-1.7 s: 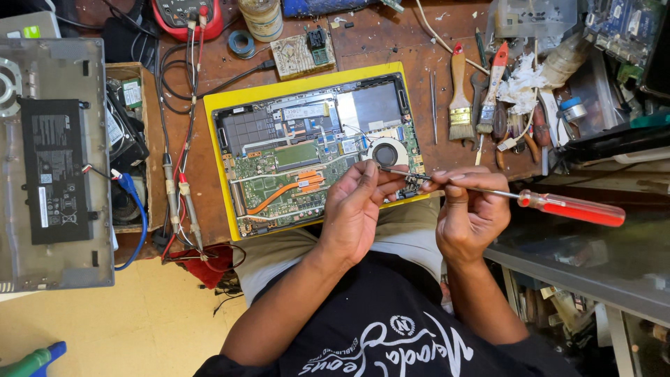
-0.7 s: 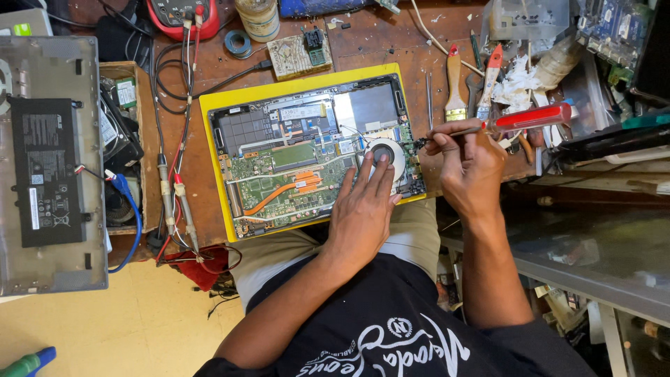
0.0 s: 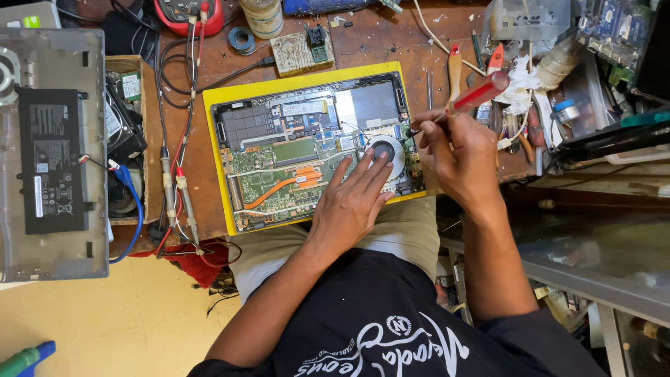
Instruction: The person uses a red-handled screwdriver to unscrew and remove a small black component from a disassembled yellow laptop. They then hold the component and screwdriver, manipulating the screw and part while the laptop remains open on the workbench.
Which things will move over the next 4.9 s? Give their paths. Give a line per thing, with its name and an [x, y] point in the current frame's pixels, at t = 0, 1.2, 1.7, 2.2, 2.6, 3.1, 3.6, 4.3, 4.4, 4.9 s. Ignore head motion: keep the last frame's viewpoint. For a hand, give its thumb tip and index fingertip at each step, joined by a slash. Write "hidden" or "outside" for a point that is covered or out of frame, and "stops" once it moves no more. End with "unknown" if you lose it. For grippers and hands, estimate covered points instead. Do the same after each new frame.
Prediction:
red-handled screwdriver: [468, 101] [518, 116] [514, 147] [506, 152] [516, 164] [497, 207] [501, 201] [508, 205] [509, 207] [505, 200]
left hand: [394, 195]/[391, 166] [397, 191]/[394, 165] [391, 185]/[390, 169] [387, 185]/[386, 189] [383, 189]/[382, 178] [378, 191]/[386, 194] [347, 179]/[353, 179] [347, 173]/[351, 168] stops
right hand: [426, 122]/[418, 119] [463, 127]/[454, 125] [459, 156]/[450, 151] [452, 163]/[442, 158] [453, 168]/[442, 163] [428, 188]/[417, 186] [445, 183]/[433, 182] [449, 188]/[440, 187] [447, 189]/[437, 189] [441, 185]/[429, 185]

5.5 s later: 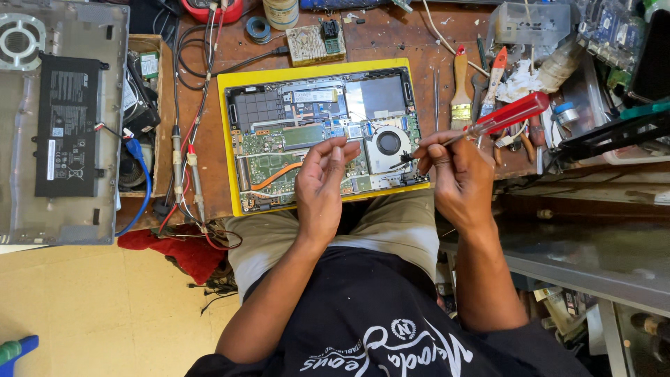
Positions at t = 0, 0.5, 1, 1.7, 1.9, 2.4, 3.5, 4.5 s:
red-handled screwdriver: [488, 124] [495, 124] [491, 129] [479, 133] [482, 132] [486, 133] [429, 108] [432, 106]
left hand: [338, 151]/[344, 140] [359, 161]/[365, 150] [407, 188]/[409, 172] [404, 191]/[405, 172] [403, 191]/[405, 172] [404, 192]/[405, 172] [404, 169]/[402, 171] [403, 171]/[400, 171]
right hand: [432, 142]/[422, 149] [448, 140]/[436, 151] [432, 140]/[437, 132] [421, 147]/[440, 160] [435, 141]/[429, 135] [429, 147]/[425, 145] [412, 157]/[413, 153] [412, 158]/[416, 152]

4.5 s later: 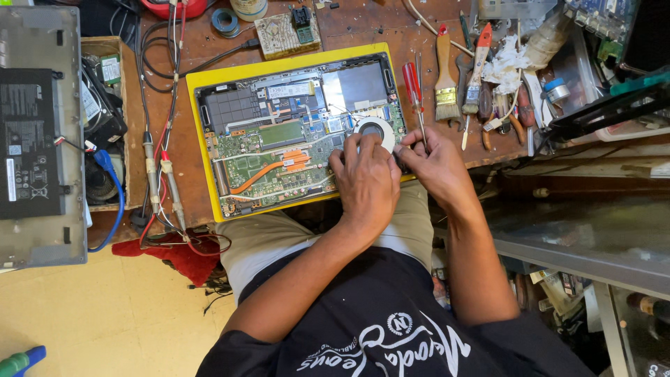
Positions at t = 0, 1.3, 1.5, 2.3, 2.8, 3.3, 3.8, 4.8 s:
red-handled screwdriver: [416, 94] [416, 93] [417, 94] [414, 93] [413, 93] [404, 94] [396, 95] [382, 86]
left hand: [388, 165]/[385, 165] [389, 159]/[386, 163] [386, 163]/[386, 163] [384, 172]/[385, 166] [384, 173]/[386, 165] [385, 172]/[386, 164] [385, 172]/[386, 163] [351, 113]/[347, 116]
right hand: [397, 150]/[402, 144] [399, 155]/[403, 144] [398, 155]/[403, 144] [397, 159]/[404, 144] [395, 162]/[403, 146] [397, 162]/[402, 148] [394, 164]/[401, 150] [380, 137]/[386, 124]

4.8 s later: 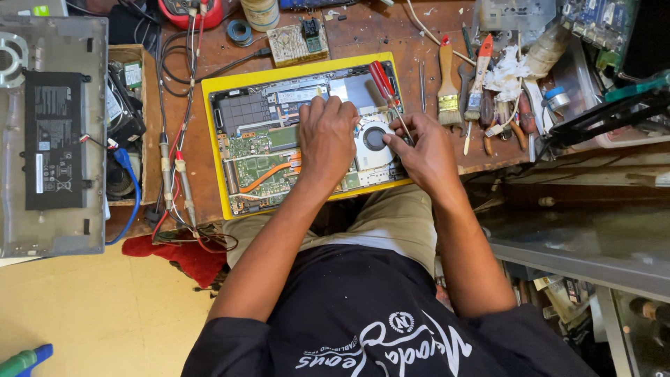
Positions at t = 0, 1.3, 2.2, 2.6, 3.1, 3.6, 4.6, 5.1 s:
red-handled screwdriver: [387, 92] [487, 109] [486, 134] [488, 137] [517, 175] [508, 179] [415, 91] [386, 89]
left hand: [357, 116]/[353, 119] [383, 178]/[375, 154] [373, 174]/[370, 173] [367, 171]/[369, 172] [339, 156]/[347, 158] [343, 159]/[351, 161] [353, 170]/[355, 156] [348, 128]/[356, 132]
right hand: [384, 140]/[391, 128] [433, 135]/[442, 127] [427, 149]/[436, 147] [427, 151]/[437, 151] [452, 165]/[461, 165] [445, 168]/[454, 170] [377, 110]/[381, 109] [350, 113]/[357, 74]

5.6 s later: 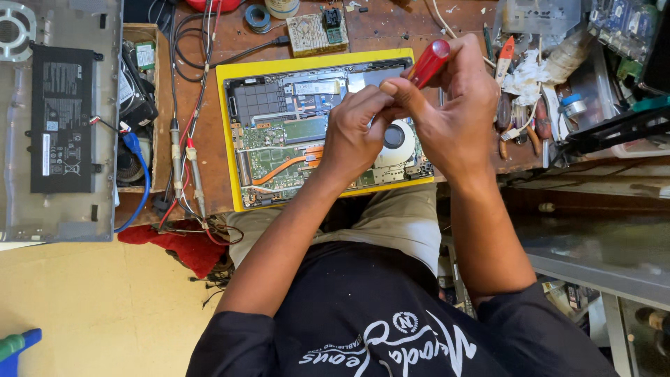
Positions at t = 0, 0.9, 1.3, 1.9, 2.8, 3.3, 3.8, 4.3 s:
red-handled screwdriver: [421, 73] [472, 112] [411, 138] [397, 147] [398, 148] [406, 153] [412, 157] [332, 155]
left hand: [390, 111]/[400, 101] [337, 179]/[358, 146] [309, 196]/[301, 177] [301, 201]/[285, 185] [298, 201]/[292, 205] [267, 204]/[277, 209] [257, 205]/[271, 213] [230, 204]/[224, 187]
right hand: [384, 78]/[425, 66] [447, 120]/[445, 104] [366, 160]/[377, 153] [354, 167]/[364, 161] [352, 166]/[361, 161] [362, 166]/[371, 162] [363, 169]/[375, 167] [286, 184]/[298, 179]

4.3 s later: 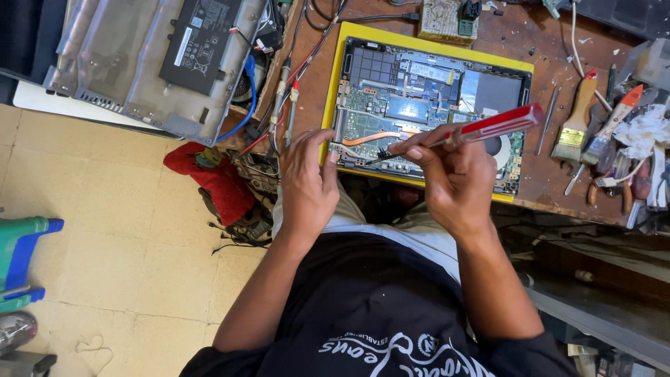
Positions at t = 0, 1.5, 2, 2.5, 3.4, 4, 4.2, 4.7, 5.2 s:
red-handled screwdriver: [473, 131] [396, 126] [393, 125] [403, 118] [494, 129] [495, 137] [495, 137] [489, 162] [523, 171]
left hand: [330, 152]/[331, 134] [371, 143]/[374, 143] [356, 146]/[376, 139] [357, 146]/[360, 159] [372, 162]/[368, 128] [391, 175]/[377, 154] [390, 176]/[375, 154] [371, 160]/[371, 160] [341, 154]/[337, 150]
right hand: [409, 146]/[426, 145] [355, 135]/[384, 118] [350, 138]/[397, 114] [389, 121]/[387, 126] [420, 139]/[426, 125] [431, 146]/[430, 140] [431, 146]/[429, 141] [419, 157]/[417, 156] [447, 158]/[444, 158]

